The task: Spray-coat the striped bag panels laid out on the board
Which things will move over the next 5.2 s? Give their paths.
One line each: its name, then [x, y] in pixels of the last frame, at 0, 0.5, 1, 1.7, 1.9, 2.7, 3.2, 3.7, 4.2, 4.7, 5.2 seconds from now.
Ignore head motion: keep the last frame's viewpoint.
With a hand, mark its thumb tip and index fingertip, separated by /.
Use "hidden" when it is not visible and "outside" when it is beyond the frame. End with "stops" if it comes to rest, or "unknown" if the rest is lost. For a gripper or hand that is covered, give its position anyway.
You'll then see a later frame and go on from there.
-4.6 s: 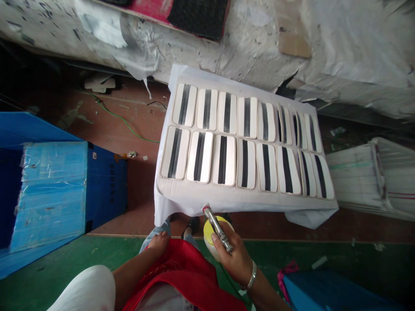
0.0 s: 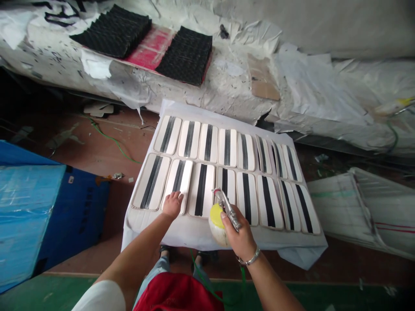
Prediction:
metal spray gun with yellow-lidded cup: [223, 216] [226, 214] [222, 207] [220, 214] [219, 218] [218, 237] [216, 255] [215, 268] [211, 286] [212, 288] [225, 295]
left hand: [178, 201]/[183, 196] [179, 193]/[183, 189] [183, 183]/[188, 180] [182, 184]/[184, 177] [181, 185]/[177, 178] [179, 188]/[173, 181] [175, 204]/[171, 196] [174, 211]/[171, 211] [162, 233]/[164, 228] [169, 217]/[177, 212] [171, 217]/[175, 210]
right hand: [224, 214]/[221, 213] [226, 213]/[223, 208] [223, 205]/[220, 203] [220, 214]/[217, 210] [219, 218]/[216, 214] [217, 239]/[214, 234] [215, 257]/[211, 250] [215, 272]/[210, 261] [209, 291]/[206, 277] [210, 292]/[207, 281] [224, 296]/[220, 280]

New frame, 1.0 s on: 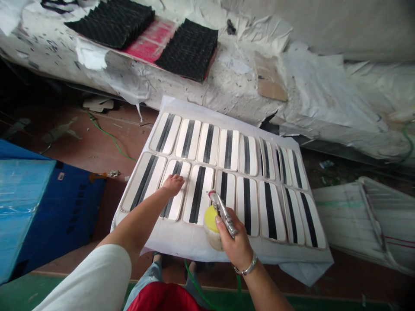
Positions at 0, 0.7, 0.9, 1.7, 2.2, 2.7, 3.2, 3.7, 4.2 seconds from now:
metal spray gun with yellow-lidded cup: [218, 219] [214, 229] [214, 233] [211, 257] [207, 279] [205, 296] outside outside outside
left hand: [178, 186]/[184, 182] [177, 187]/[180, 179] [176, 188]/[172, 180] [173, 191]/[167, 183] [168, 209]/[165, 200] [167, 217]/[163, 216] [152, 241]/[154, 235] [160, 223]/[169, 217] [162, 224]/[168, 216]
right hand: [218, 218]/[216, 215] [215, 228]/[211, 223] [213, 233]/[210, 228] [210, 259]/[207, 251] [206, 283]/[202, 272] [204, 302]/[200, 287] outside/[194, 305] outside outside/[210, 310]

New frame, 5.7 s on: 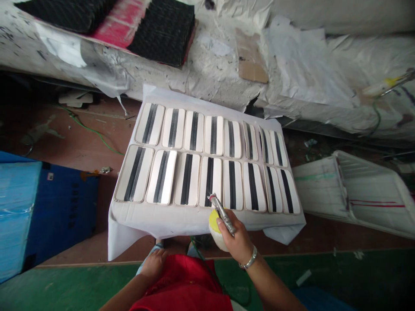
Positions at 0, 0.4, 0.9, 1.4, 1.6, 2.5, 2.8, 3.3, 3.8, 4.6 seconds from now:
metal spray gun with yellow-lidded cup: [220, 221] [220, 226] [221, 214] [219, 196] [217, 191] [217, 200] [217, 218] [210, 213] [205, 224] [226, 216]
left hand: [161, 258]/[167, 257] [161, 258]/[166, 259] [154, 262]/[160, 258] [153, 259]/[161, 255] [154, 261]/[160, 255] [148, 267]/[156, 261] [143, 266]/[149, 261] [141, 267]/[147, 264] [142, 270]/[146, 268] [164, 261]/[168, 257]
right hand: [220, 219]/[216, 214] [219, 223]/[217, 220] [221, 213]/[218, 210] [220, 193]/[218, 191] [218, 189]/[215, 186] [217, 197]/[215, 195] [217, 215]/[214, 213] [210, 211]/[208, 208] [203, 222]/[201, 220] [227, 215]/[223, 210]

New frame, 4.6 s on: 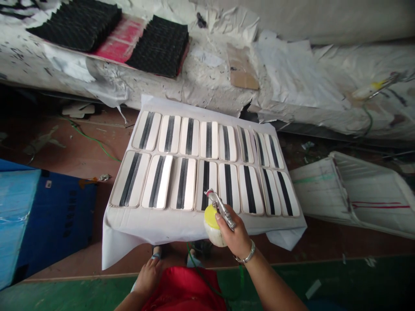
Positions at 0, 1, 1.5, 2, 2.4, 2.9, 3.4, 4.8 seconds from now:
metal spray gun with yellow-lidded cup: [217, 216] [236, 200] [244, 196] [236, 193] [233, 193] [234, 203] [235, 218] [239, 273]
left hand: [159, 269]/[163, 265] [202, 202]/[203, 196] [203, 202]/[205, 195] [197, 191]/[196, 188] [196, 194]/[195, 190] [189, 191]/[192, 190] [188, 198]/[187, 198] [160, 268]/[158, 273]
right hand: [218, 215]/[215, 210] [236, 197]/[232, 195] [245, 194]/[242, 193] [237, 190]/[233, 189] [235, 191]/[230, 190] [234, 202]/[230, 199] [236, 218]/[231, 214] [238, 275]/[232, 263]

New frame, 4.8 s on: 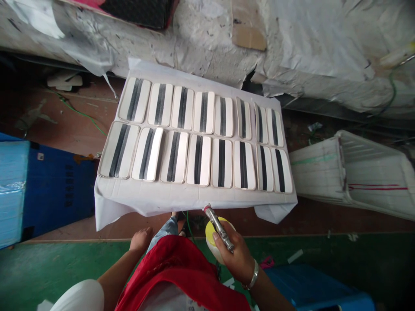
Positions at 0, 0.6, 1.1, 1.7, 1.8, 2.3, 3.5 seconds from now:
metal spray gun with yellow-lidded cup: [218, 232] [233, 244] [236, 236] [240, 208] [240, 204] [237, 180] [229, 187]
left hand: [152, 232]/[151, 236] [144, 244]/[144, 245] [145, 241]/[146, 239] [143, 233]/[144, 233] [143, 232]/[145, 232] [142, 229]/[144, 228] [141, 225]/[144, 223]
right hand: [216, 233]/[213, 225] [233, 242]/[229, 234] [234, 232]/[231, 231] [240, 206]/[235, 202] [240, 202]/[236, 199] [239, 177]/[235, 177] [230, 187]/[226, 184]

